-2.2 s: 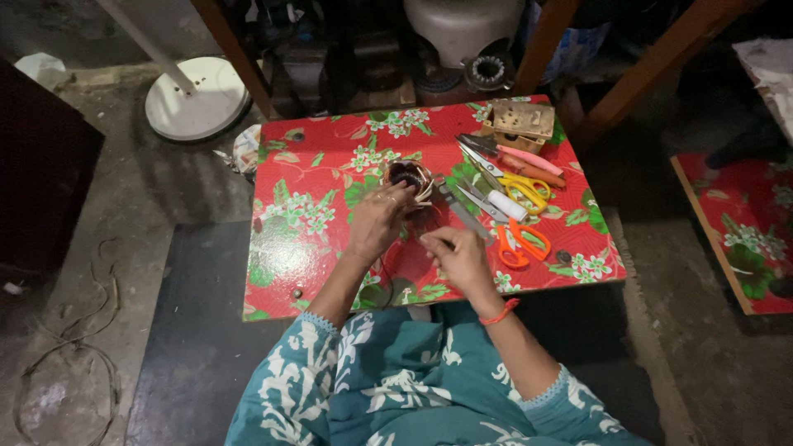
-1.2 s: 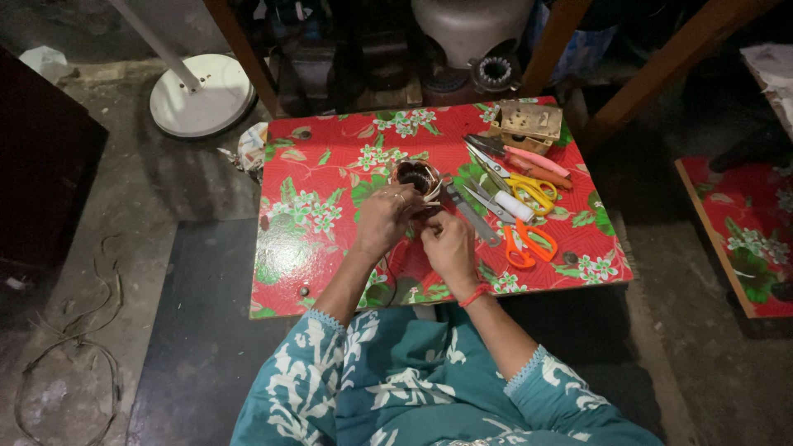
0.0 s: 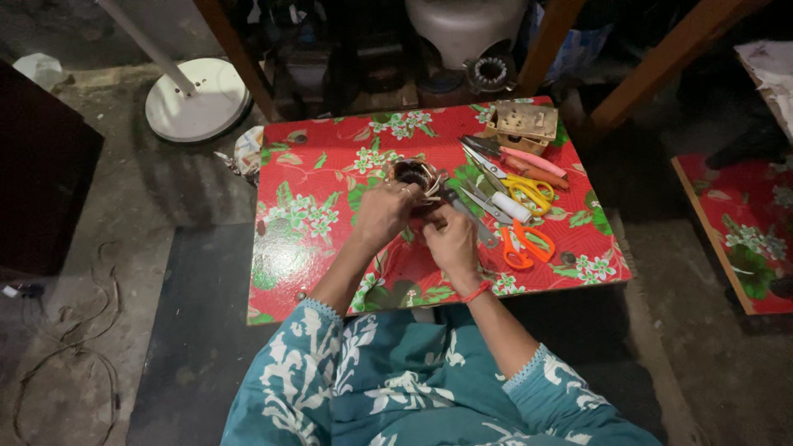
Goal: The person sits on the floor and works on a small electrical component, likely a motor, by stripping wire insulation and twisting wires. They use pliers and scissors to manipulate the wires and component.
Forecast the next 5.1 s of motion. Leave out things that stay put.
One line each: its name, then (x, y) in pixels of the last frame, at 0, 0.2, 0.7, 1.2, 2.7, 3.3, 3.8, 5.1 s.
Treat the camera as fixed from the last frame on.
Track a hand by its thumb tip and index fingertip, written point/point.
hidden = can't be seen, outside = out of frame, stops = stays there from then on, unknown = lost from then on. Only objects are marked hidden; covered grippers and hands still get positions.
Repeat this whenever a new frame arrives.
thin white thread: (424, 217) (427, 215) (424, 214) (419, 212) (419, 209) (420, 212) (426, 203) (452, 242)
right hand: (427, 223)/(429, 218) (432, 222)/(432, 218) (428, 220)/(431, 216) (422, 211)/(426, 207) (426, 213)/(430, 210) (422, 217)/(422, 209) (429, 218)/(428, 213) (412, 176)/(412, 185)

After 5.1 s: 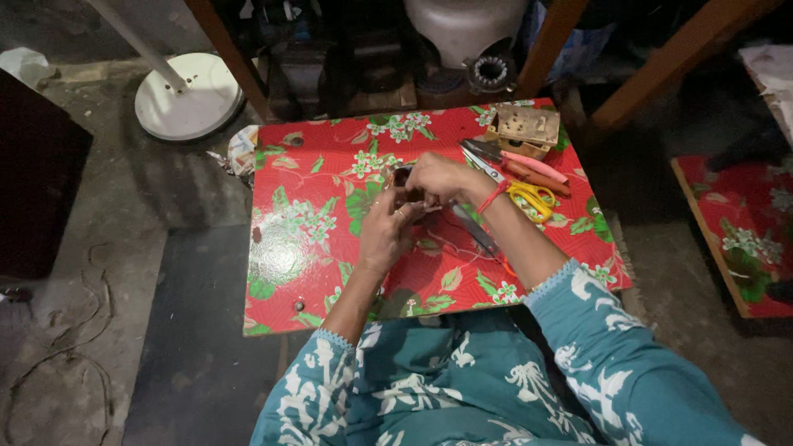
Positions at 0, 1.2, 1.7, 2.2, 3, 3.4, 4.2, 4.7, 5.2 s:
thin white thread: (454, 251) (488, 178) (447, 227) (440, 243) (439, 255) (444, 251) (442, 246) (435, 240) (437, 237)
right hand: (413, 184)/(413, 193) (539, 152)/(529, 138) (474, 194)/(452, 192) (451, 204)/(433, 202) (451, 275)/(453, 266) (448, 279)/(456, 277) (449, 254)/(460, 262) (445, 249)/(453, 253) (448, 248)/(456, 254)

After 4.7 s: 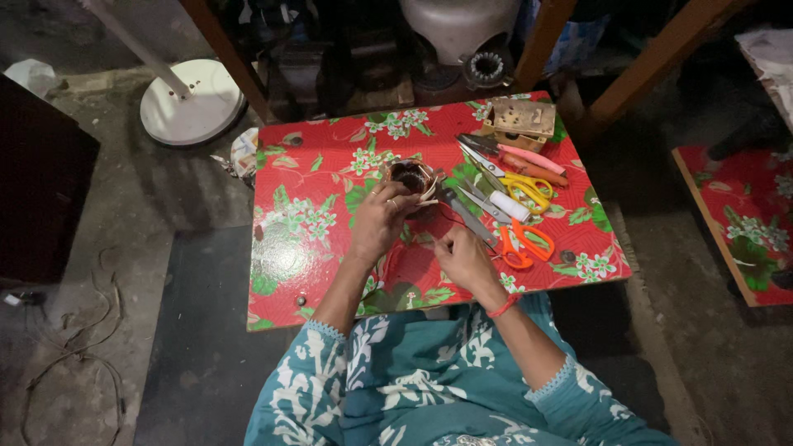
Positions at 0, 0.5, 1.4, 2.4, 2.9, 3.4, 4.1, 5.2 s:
thin white thread: (429, 235) (430, 232) (444, 236) (447, 237) (446, 238) (447, 243) (458, 270) (458, 229)
left hand: (413, 208)/(417, 198) (411, 208)/(417, 199) (412, 209)/(416, 199) (413, 211)/(417, 198) (413, 214)/(421, 194) (426, 245)/(419, 215) (461, 297)/(459, 268) (455, 239)/(459, 234)
right hand: (438, 243)/(446, 248) (441, 242)/(449, 248) (461, 245)/(463, 248) (465, 247)/(465, 249) (461, 245)/(464, 251) (459, 250)/(462, 258) (460, 277)/(464, 279) (467, 225)/(467, 218)

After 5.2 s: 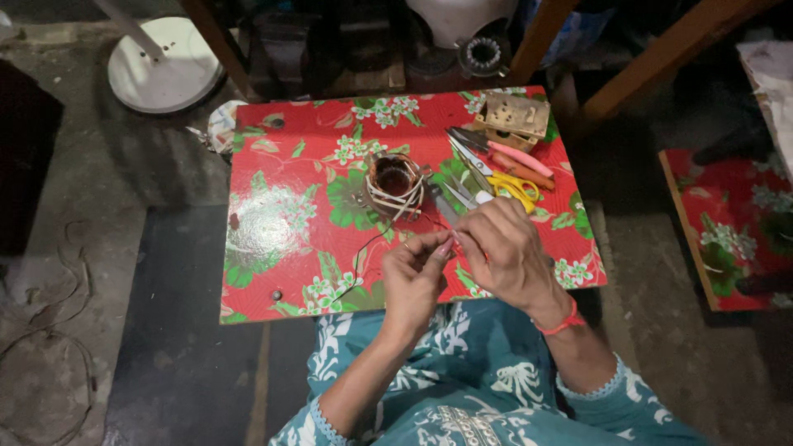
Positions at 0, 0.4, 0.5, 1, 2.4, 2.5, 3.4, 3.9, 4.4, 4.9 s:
orange-handled scissors: (463, 197) (463, 197) (463, 197) (463, 197) (463, 197) (463, 197) (518, 262) (534, 250) (493, 255) (500, 205)
thin white thread: (451, 237) (462, 249) (465, 250) (474, 247) (474, 265) (480, 261) (462, 246) (502, 268) (470, 273) (477, 255)
left hand: (446, 245)/(451, 240) (451, 264)/(455, 256) (448, 260)/(453, 254) (451, 266)/(455, 259) (455, 283)/(455, 281) (454, 282)/(459, 274) (452, 249)/(464, 247) (482, 268)/(495, 268) (459, 275)/(474, 282) (459, 271)/(473, 265)
right hand: (460, 236)/(462, 229) (470, 256)/(478, 252) (483, 237)/(492, 237) (500, 227)/(500, 228) (494, 253)/(496, 252) (511, 237)/(508, 237) (537, 288)/(529, 263) (528, 307)/(537, 272) (483, 295)/(511, 273) (496, 240)/(509, 206)

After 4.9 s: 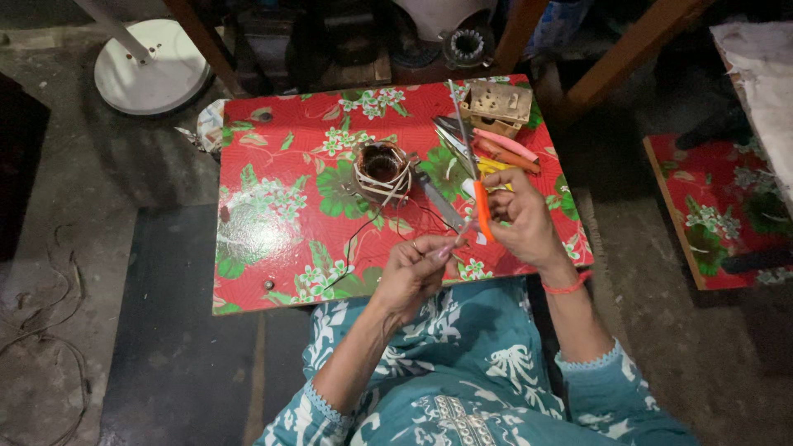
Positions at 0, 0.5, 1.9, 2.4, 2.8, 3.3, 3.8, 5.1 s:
orange-handled scissors: (477, 181) (521, 295) (520, 271) (519, 268) (503, 267) (563, 224) (557, 199) (537, 194)
thin white thread: (461, 235) (440, 218) (460, 239) (463, 246) (462, 249) (488, 206) (484, 211) (459, 220)
left hand: (444, 251)/(458, 245) (432, 228)/(444, 215) (448, 248)/(460, 238) (461, 248)/(471, 246) (457, 248)/(449, 263) (486, 211)/(495, 215) (479, 213)/(492, 209) (454, 222)/(455, 223)
right hand: (479, 220)/(490, 186) (542, 341)/(517, 303) (533, 323)/(506, 309) (529, 321)/(492, 295) (525, 320)/(488, 298) (564, 278)/(519, 251) (525, 232)/(552, 209) (462, 213)/(465, 213)

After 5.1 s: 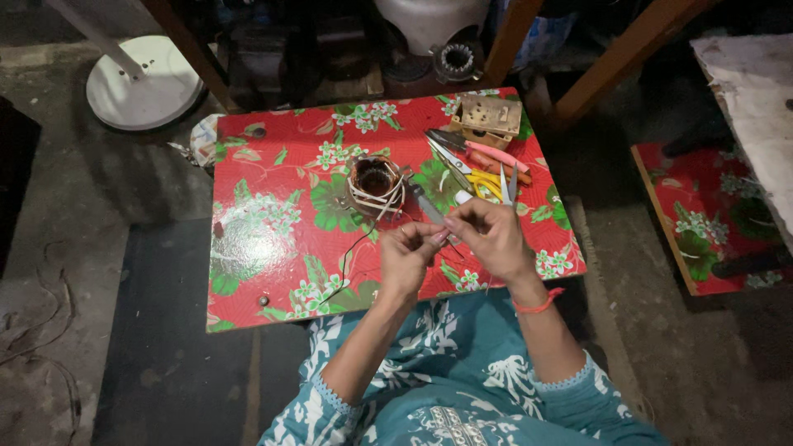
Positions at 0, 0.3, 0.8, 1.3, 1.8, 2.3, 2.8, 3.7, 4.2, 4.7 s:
orange-handled scissors: (509, 198) (509, 198) (509, 198) (509, 198) (509, 198) (509, 198) (509, 198) (513, 221) (519, 232) (517, 219)
thin white thread: (447, 232) (451, 230) (442, 230) (445, 235) (454, 239) (457, 241) (443, 254) (444, 244) (449, 181) (453, 182)
left hand: (443, 234)/(444, 234) (445, 236)/(447, 237) (434, 231)/(435, 227) (424, 229)/(423, 228) (441, 261)/(441, 230) (447, 256)/(450, 247) (436, 253)/(441, 253) (438, 250)/(446, 239) (441, 200)/(447, 194) (451, 197)/(456, 196)
right hand: (450, 225)/(453, 225) (460, 218)/(462, 224) (489, 211)/(488, 200) (465, 245)/(464, 249) (466, 239)/(471, 237) (471, 237)/(474, 231) (514, 202)/(517, 202) (503, 249)/(519, 227) (522, 278)/(509, 236) (512, 260)/(497, 230)

